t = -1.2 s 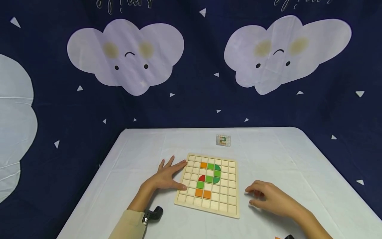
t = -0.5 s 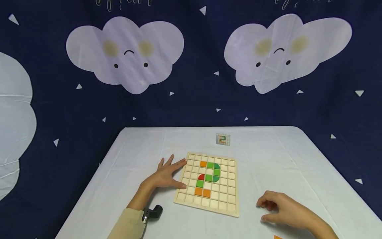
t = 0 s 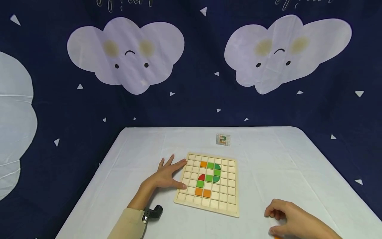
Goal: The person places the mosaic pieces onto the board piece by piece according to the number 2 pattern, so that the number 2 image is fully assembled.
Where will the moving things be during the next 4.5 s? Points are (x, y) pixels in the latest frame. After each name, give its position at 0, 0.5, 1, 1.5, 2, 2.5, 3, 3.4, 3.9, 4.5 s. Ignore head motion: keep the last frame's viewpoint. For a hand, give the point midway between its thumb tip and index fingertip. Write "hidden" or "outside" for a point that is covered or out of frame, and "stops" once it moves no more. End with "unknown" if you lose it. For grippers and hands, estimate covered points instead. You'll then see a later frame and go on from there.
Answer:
orange square mosaic tile: (278, 237) (277, 237) (278, 236) (277, 231) (277, 222) (268, 208) (252, 193) (243, 189) (234, 186) (223, 189)
right hand: (270, 225) (276, 230) (276, 230) (275, 230) (275, 224) (267, 210) (252, 195) (243, 190) (232, 188) (221, 191)

